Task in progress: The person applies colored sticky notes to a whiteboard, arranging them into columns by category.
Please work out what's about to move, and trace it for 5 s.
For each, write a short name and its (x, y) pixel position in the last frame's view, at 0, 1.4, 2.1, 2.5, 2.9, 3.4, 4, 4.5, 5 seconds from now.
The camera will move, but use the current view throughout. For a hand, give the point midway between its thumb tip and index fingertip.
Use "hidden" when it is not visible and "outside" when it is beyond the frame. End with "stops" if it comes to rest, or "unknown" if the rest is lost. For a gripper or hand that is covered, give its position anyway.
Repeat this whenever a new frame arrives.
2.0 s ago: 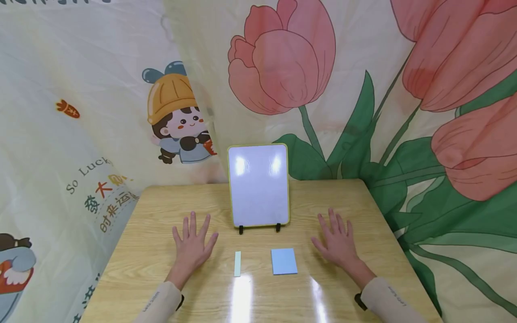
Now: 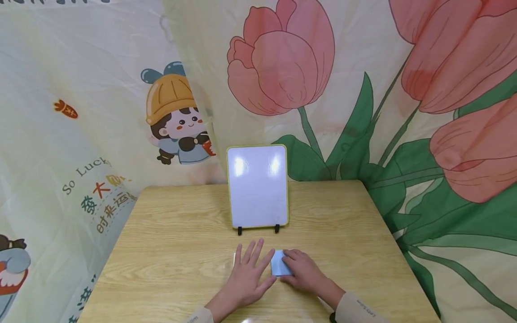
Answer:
light blue square sticky note: (279, 263) (280, 259) (280, 257) (280, 258) (280, 257) (280, 256) (281, 251) (281, 249) (282, 246)
left hand: (273, 265) (276, 272) (283, 286) stops
right hand: (279, 269) (284, 269) (284, 262) (284, 261) (284, 261) (284, 258) (286, 250) (286, 246) (287, 242)

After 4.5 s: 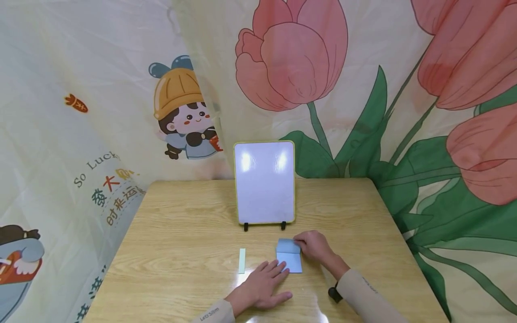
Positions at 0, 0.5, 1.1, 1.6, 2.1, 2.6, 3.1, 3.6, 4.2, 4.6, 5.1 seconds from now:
light blue square sticky note: (288, 246) (288, 244) (289, 240) (294, 230) (284, 215) (275, 202) (264, 184) (258, 176) (249, 162) (247, 160) (244, 165)
right hand: (292, 243) (293, 240) (295, 236) (301, 228) (292, 215) (283, 202) (270, 185) (265, 175) (258, 166) (257, 162) (253, 168)

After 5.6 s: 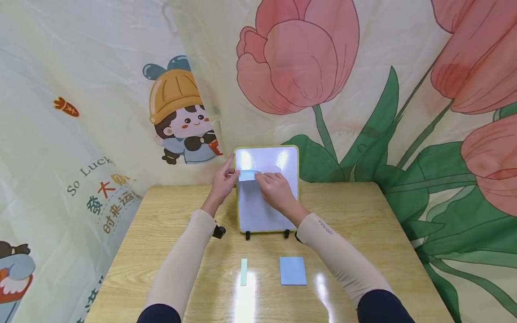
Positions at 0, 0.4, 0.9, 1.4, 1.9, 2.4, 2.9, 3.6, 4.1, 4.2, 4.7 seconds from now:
right hand: (256, 178) (255, 184) (255, 186) (245, 187) (240, 184) (244, 185) (246, 185) (252, 185) unknown

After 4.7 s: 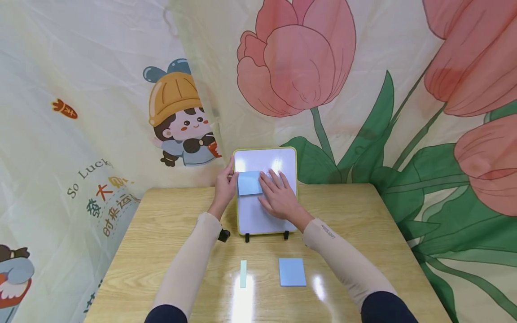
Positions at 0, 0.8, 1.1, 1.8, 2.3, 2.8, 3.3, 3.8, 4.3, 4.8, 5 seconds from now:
left hand: (233, 164) (227, 191) (220, 206) (210, 233) unknown
right hand: (257, 189) (287, 213) (298, 218) (319, 231) (323, 237) (319, 240) (315, 243) (307, 249) (299, 259) (291, 269) (291, 273)

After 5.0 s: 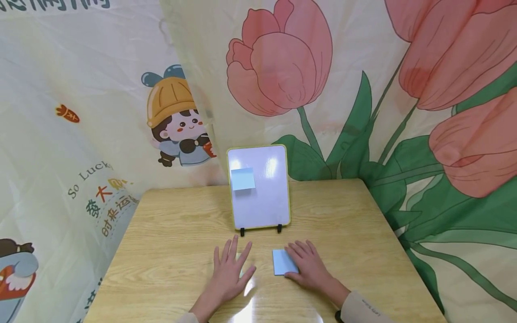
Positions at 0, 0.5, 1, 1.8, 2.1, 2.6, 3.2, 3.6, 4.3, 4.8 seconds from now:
light blue square sticky note: (283, 262) (283, 262) (282, 260) (283, 258) (282, 258) (283, 255) (283, 250) (284, 248) (285, 245) (286, 243)
left hand: (251, 256) (276, 274) (282, 285) (287, 293) (289, 289) stops
right hand: (284, 262) (284, 268) (285, 267) (288, 263) (288, 262) (288, 256) (288, 249) (287, 245) (289, 242) (291, 241)

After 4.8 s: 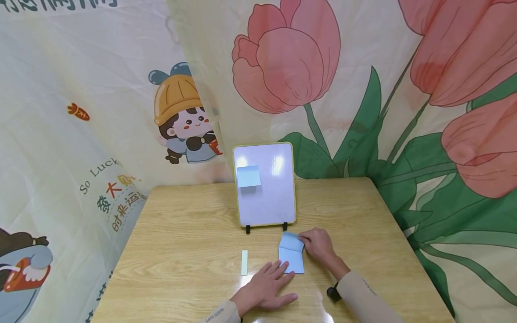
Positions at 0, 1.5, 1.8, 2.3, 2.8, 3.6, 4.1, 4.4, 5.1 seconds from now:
light blue square sticky note: (292, 241) (304, 227) (302, 218) (296, 213) (285, 205) (264, 196) (250, 196) (248, 194) (248, 199)
left hand: (294, 286) (294, 283) (295, 281) (295, 283) (275, 258) (233, 199) (229, 186) (230, 184) (235, 185)
right hand: (297, 239) (312, 229) (310, 222) (304, 216) (293, 205) (272, 199) (259, 198) (257, 197) (255, 201)

